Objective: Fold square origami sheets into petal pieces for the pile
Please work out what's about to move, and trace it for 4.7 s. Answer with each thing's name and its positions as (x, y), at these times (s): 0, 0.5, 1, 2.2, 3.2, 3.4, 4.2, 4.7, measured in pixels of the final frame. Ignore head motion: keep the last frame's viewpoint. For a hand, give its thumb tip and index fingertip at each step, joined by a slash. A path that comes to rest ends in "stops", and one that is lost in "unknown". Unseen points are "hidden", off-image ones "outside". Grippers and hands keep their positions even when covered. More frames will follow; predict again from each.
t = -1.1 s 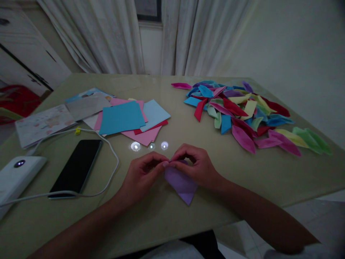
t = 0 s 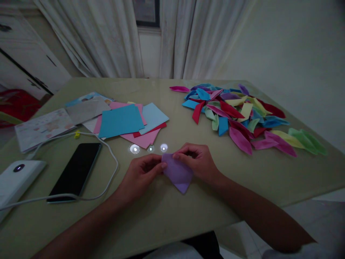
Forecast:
purple origami paper: (178, 172) (169, 158) (169, 152) (162, 178) (168, 194) (166, 196) (164, 179) (168, 183)
left hand: (167, 164)/(168, 163) (155, 150)/(155, 153) (161, 160)/(158, 141) (161, 168)/(164, 156) (170, 186)/(167, 174) (168, 178)/(162, 173) (166, 170)/(169, 167) (165, 165)/(170, 167)
right hand: (172, 156)/(174, 157) (171, 164)/(172, 163) (181, 147)/(184, 148) (177, 175)/(179, 174) (173, 180)/(177, 175) (176, 170)/(171, 164) (172, 167)/(177, 161) (173, 167)/(174, 158)

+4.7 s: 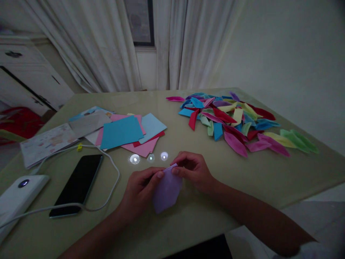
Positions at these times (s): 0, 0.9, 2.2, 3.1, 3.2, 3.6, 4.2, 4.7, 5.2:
purple origami paper: (168, 189) (175, 201) (165, 205) (167, 192) (168, 189) (168, 184) (173, 186) (178, 173) (170, 164)
left hand: (164, 172)/(169, 173) (169, 176)/(169, 180) (167, 170)/(168, 177) (163, 167)/(164, 168) (163, 166)/(162, 166) (163, 166)/(162, 164) (168, 169)/(163, 171) (175, 177)/(173, 173) (165, 166)/(165, 163)
right hand: (171, 173)/(172, 165) (170, 181)/(171, 167) (167, 179)/(172, 179) (168, 177)/(172, 179) (168, 174)/(171, 178) (170, 166)/(172, 170) (171, 163)/(171, 165) (177, 151)/(179, 155) (176, 152)/(175, 148)

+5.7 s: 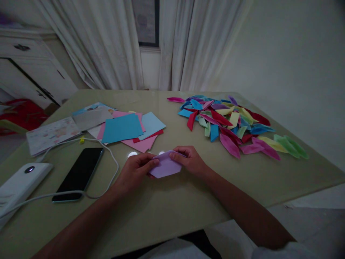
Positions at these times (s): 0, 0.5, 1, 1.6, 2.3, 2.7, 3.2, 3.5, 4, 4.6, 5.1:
purple origami paper: (165, 165) (169, 162) (167, 160) (171, 153) (164, 150) (165, 149) (164, 148) (163, 150) stops
left hand: (161, 159)/(160, 162) (162, 161)/(160, 165) (163, 160)/(161, 164) (158, 160)/(160, 150) (154, 154)/(149, 147) (155, 157)/(153, 153) (152, 153)/(152, 156) (152, 154)/(153, 156) (153, 155)/(153, 159) (153, 157)/(152, 157) (153, 159)/(157, 152)
right hand: (170, 153)/(170, 157) (173, 149)/(170, 152) (170, 150)/(171, 156) (175, 145)/(171, 142) (174, 150)/(177, 142) (174, 152)/(177, 144) (174, 151)/(177, 151) (172, 153)/(175, 154) (173, 152)/(176, 158) (172, 155)/(172, 152) (171, 156)/(168, 148)

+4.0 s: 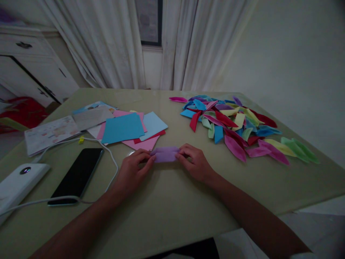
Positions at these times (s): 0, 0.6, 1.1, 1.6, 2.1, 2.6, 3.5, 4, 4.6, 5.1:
left hand: (155, 157)/(155, 161) (155, 160)/(154, 159) (154, 161)/(159, 154) (152, 158)/(158, 155) (158, 162)/(157, 153) (157, 162)/(158, 157) (151, 160)/(157, 157) (150, 162)/(160, 156) (157, 164)/(159, 156) (156, 163)/(158, 160)
right hand: (176, 154)/(179, 161) (175, 158)/(175, 154) (173, 159)/(170, 150) (174, 160)/(169, 152) (177, 158)/(170, 152) (175, 160)/(172, 154) (176, 160)/(173, 155) (180, 156)/(172, 154) (175, 161)/(171, 155) (174, 158)/(170, 157)

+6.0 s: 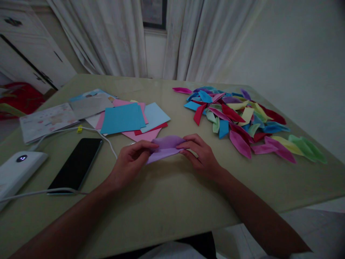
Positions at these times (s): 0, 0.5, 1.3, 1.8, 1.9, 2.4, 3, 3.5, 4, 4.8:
purple origami paper: (167, 147) (169, 148) (171, 146) (171, 144) (171, 144) (170, 145) (171, 153) (171, 155) (172, 152) (169, 141)
left hand: (151, 150)/(158, 148) (158, 153)/(158, 147) (158, 158)/(161, 156) (163, 162)/(161, 150) (164, 165)/(160, 150) (158, 157)/(160, 156) (161, 164)/(163, 159) (162, 163)/(168, 157) (161, 161)/(164, 160) (155, 150)/(155, 147)
right hand: (181, 150)/(176, 148) (183, 147)/(177, 145) (179, 153)/(177, 146) (179, 152)/(178, 146) (179, 152)/(178, 146) (175, 158)/(172, 146) (172, 164)/(166, 162) (172, 165)/(166, 162) (172, 162)/(167, 159) (183, 148)/(183, 141)

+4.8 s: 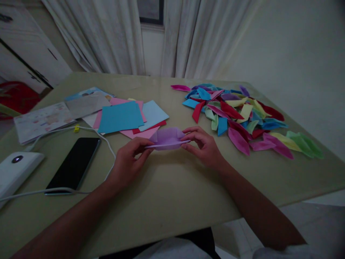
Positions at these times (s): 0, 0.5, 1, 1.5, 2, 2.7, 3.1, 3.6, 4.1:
purple origami paper: (167, 139) (167, 143) (167, 143) (167, 143) (169, 146) (167, 143) (171, 141) (168, 161) (166, 169)
left hand: (153, 148)/(153, 146) (153, 150)/(156, 148) (154, 153)/(157, 152) (152, 150)/(155, 150) (151, 153)/(155, 154) (155, 151)/(156, 151) (156, 153)/(159, 146) (161, 159)/(166, 156) (165, 163)/(169, 162)
right hand: (182, 146)/(181, 139) (181, 149)/(179, 143) (180, 150)/(177, 142) (176, 153)/(177, 148) (180, 152)/(175, 149) (181, 144)/(178, 149) (176, 153)/(175, 151) (174, 167)/(174, 148) (171, 168)/(174, 161)

